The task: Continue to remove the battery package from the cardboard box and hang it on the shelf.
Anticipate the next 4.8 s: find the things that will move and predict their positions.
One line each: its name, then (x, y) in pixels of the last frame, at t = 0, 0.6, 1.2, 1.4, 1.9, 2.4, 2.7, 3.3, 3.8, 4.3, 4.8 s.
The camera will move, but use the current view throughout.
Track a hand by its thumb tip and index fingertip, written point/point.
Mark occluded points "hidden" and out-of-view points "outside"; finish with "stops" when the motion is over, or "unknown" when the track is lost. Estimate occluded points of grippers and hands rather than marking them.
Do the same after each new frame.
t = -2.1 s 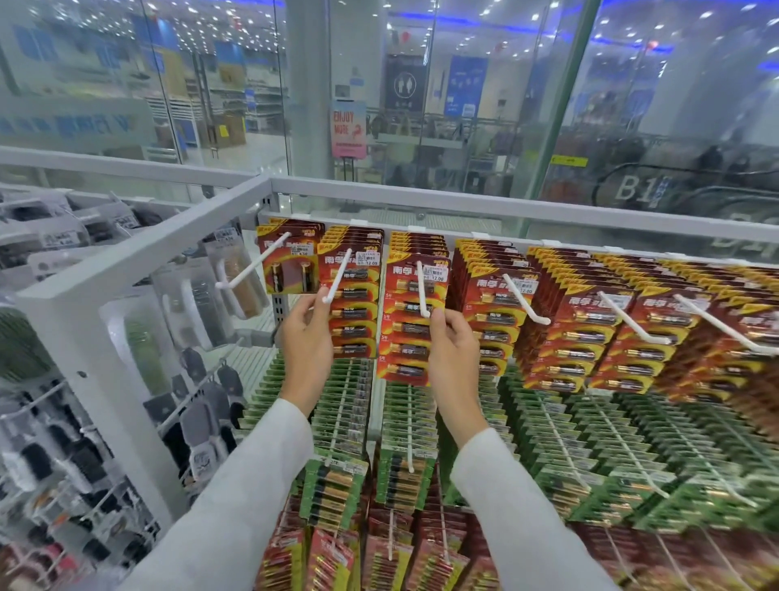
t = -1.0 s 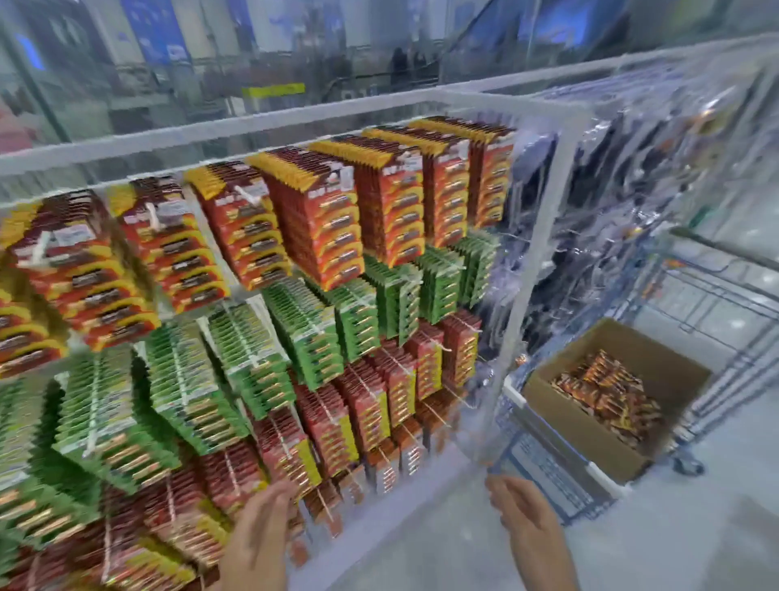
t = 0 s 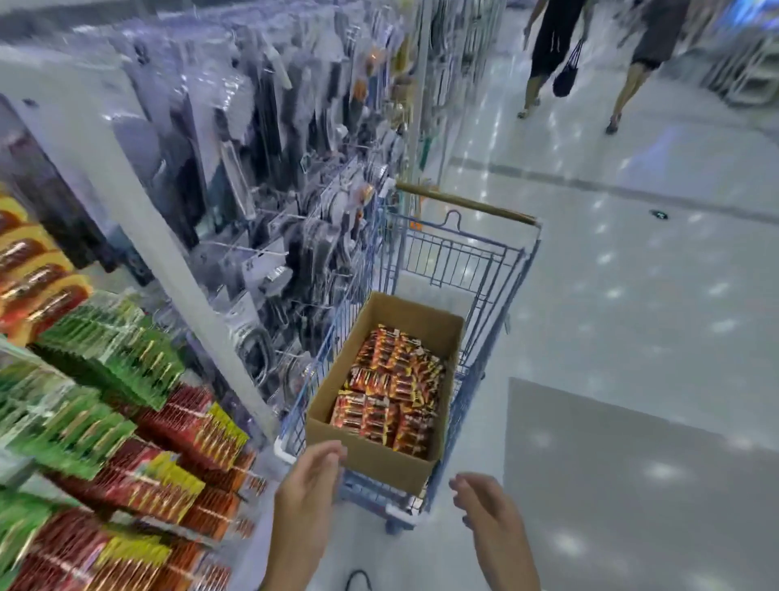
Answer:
red and yellow battery pack: (377, 420) (377, 420) (375, 410) (379, 413) (386, 389) (393, 396) (378, 392) outside hidden hidden hidden
red and yellow battery pack: hidden (425, 378) (425, 378) (425, 378) (422, 370) (416, 370) (405, 348) (305, 459) outside hidden hidden
left hand: (334, 454)/(345, 448) (372, 391)/(375, 387) (383, 420)/(357, 416) (381, 421)/(364, 419) (388, 391)/(380, 388) (386, 395)/(379, 396) (369, 391)/(364, 389) outside unknown
right hand: (457, 480)/(453, 482) (448, 372)/(444, 372) (437, 345)/(436, 346) (428, 345)/(429, 345) (415, 372)/(431, 359) (415, 357)/(414, 357) (408, 330)/(400, 333) (311, 449)/(290, 451) outside unknown

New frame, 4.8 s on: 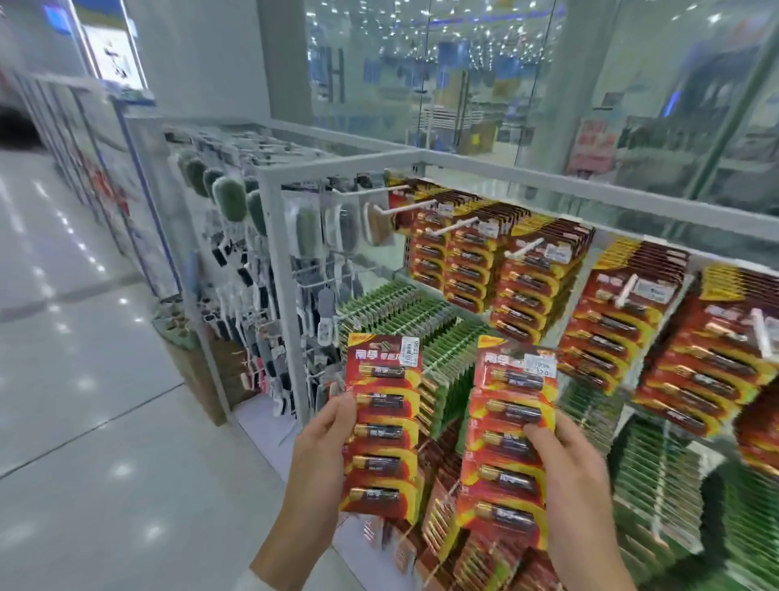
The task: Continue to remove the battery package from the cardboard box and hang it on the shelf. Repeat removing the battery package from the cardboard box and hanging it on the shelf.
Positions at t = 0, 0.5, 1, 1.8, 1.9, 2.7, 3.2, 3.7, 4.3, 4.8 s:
red and yellow battery pack: (381, 426) (350, 273) (354, 264) (402, 251) (408, 248) (421, 245) (422, 241) (422, 241) hidden hidden
red and yellow battery pack: (509, 444) (426, 381) (409, 375) (405, 302) (407, 294) (460, 275) (467, 268) (467, 268) (467, 268) hidden
left hand: (348, 392)/(374, 398) (332, 251)/(353, 259) (339, 240)/(356, 247) (392, 225)/(403, 236) (399, 223)/(411, 234) (404, 225)/(415, 236) (387, 247)/(395, 246) (383, 339)/(396, 337) outside unknown
right hand: (517, 416)/(506, 400) (429, 362)/(425, 348) (411, 360)/(410, 345) (414, 288)/(407, 271) (414, 281)/(399, 265) (463, 263)/(460, 257) (467, 279)/(472, 284) (490, 405)/(491, 395) outside unknown

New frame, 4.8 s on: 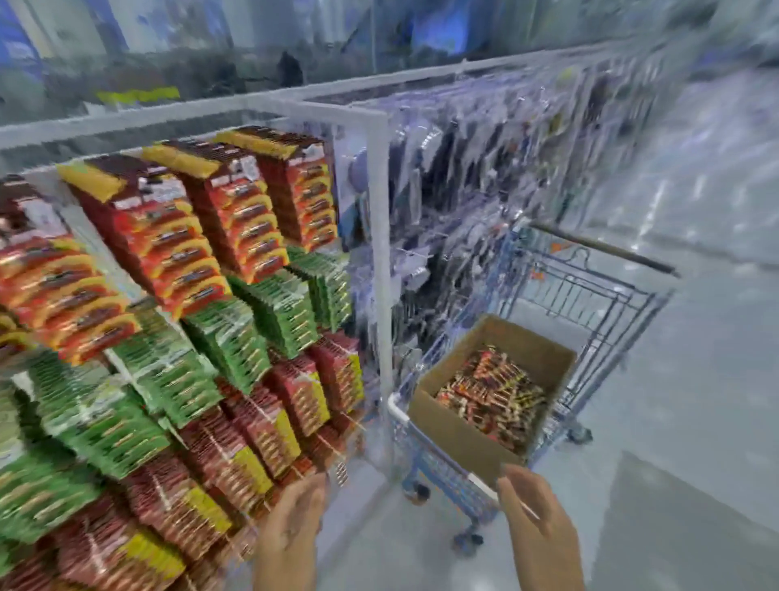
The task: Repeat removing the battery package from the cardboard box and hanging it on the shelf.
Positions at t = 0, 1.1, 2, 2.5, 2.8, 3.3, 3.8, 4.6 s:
red and yellow battery pack: hidden (505, 325) (500, 352) (489, 354) (482, 356) (481, 344) (448, 322) (146, 536)
red and yellow battery pack: hidden (512, 355) (512, 355) (512, 355) (505, 377) (513, 370) (491, 308) (251, 429)
left hand: (334, 488)/(342, 481) (488, 351)/(483, 354) (510, 371)/(496, 371) (492, 378)/(479, 371) (488, 386)/(467, 373) (474, 357)/(467, 357) (437, 334)/(422, 333) outside/(86, 570)
right hand: (499, 482)/(498, 471) (551, 381)/(548, 378) (545, 379)/(546, 376) (519, 375)/(525, 383) (496, 383)/(523, 397) (504, 373)/(510, 375) (489, 320)/(479, 310) (242, 401)/(223, 413)

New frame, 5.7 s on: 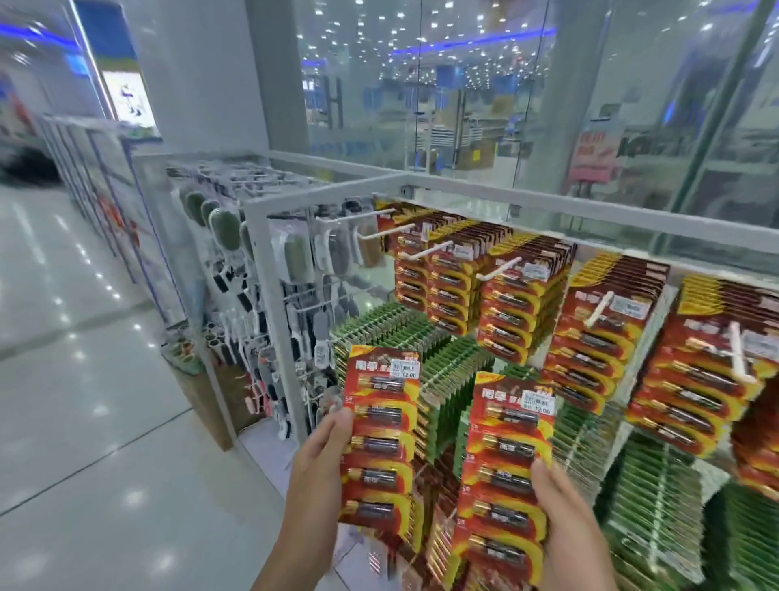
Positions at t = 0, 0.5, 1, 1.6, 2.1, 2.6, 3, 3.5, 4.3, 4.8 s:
red and yellow battery pack: (380, 439) (391, 319) (406, 319) (441, 296) (445, 294) (444, 289) (444, 289) (444, 289) hidden hidden
red and yellow battery pack: (505, 478) (498, 458) (491, 441) (592, 461) (693, 478) (691, 406) (685, 385) (685, 385) hidden hidden
left hand: (352, 410)/(371, 414) (366, 294)/(385, 301) (384, 292)/(403, 299) (422, 275)/(436, 281) (423, 275)/(438, 286) (417, 282)/(419, 276) (403, 310)/(406, 298) (470, 455)/(484, 453) unknown

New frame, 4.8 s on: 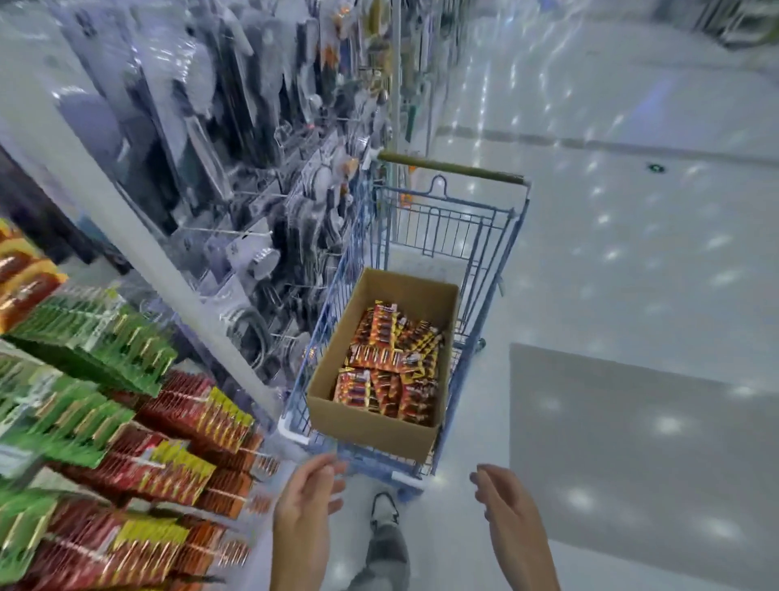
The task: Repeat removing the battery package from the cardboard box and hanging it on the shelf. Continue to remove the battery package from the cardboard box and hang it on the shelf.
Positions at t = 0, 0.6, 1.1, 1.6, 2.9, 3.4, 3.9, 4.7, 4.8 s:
red and yellow battery pack: hidden (411, 411) (411, 411) (405, 395) (311, 391) (314, 352) (226, 445) hidden hidden
red and yellow battery pack: hidden (411, 368) (411, 368) (411, 368) (369, 376) (375, 311) (290, 327) outside hidden
left hand: (328, 469)/(337, 459) (392, 373)/(389, 371) (405, 396)/(399, 401) (394, 394)/(394, 395) (294, 387)/(295, 385) (297, 353)/(296, 349) (198, 474)/(194, 464) unknown
right hand: (477, 472)/(473, 471) (458, 356)/(453, 359) (460, 342)/(453, 345) (448, 336)/(441, 340) (371, 373)/(365, 365) (381, 308)/(364, 293) (290, 318)/(262, 321) unknown

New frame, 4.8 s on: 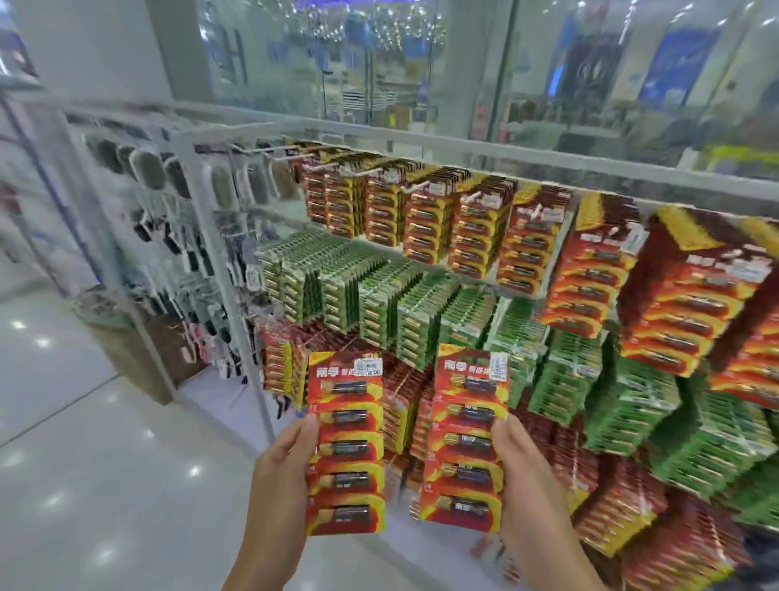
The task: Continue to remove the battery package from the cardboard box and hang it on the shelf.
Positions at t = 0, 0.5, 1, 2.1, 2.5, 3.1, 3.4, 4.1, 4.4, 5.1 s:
red and yellow battery pack: (346, 442) (313, 328) (337, 220) (374, 210) (375, 208) (380, 207) (380, 207) hidden hidden hidden
red and yellow battery pack: (465, 437) (398, 335) (405, 310) (447, 255) (456, 255) (465, 232) (465, 232) hidden hidden hidden
left hand: (317, 417)/(341, 422) (291, 303)/(310, 311) (318, 201)/(333, 206) (359, 191)/(371, 196) (360, 189)/(371, 197) (347, 220)/(353, 216) (368, 270)/(377, 272) (528, 483)/(536, 492) outside outside
right hand: (497, 417)/(489, 412) (410, 306)/(421, 305) (412, 285)/(416, 288) (456, 226)/(480, 234) (473, 238)/(465, 237) (480, 256)/(478, 252) (489, 327)/(488, 324) outside outside outside

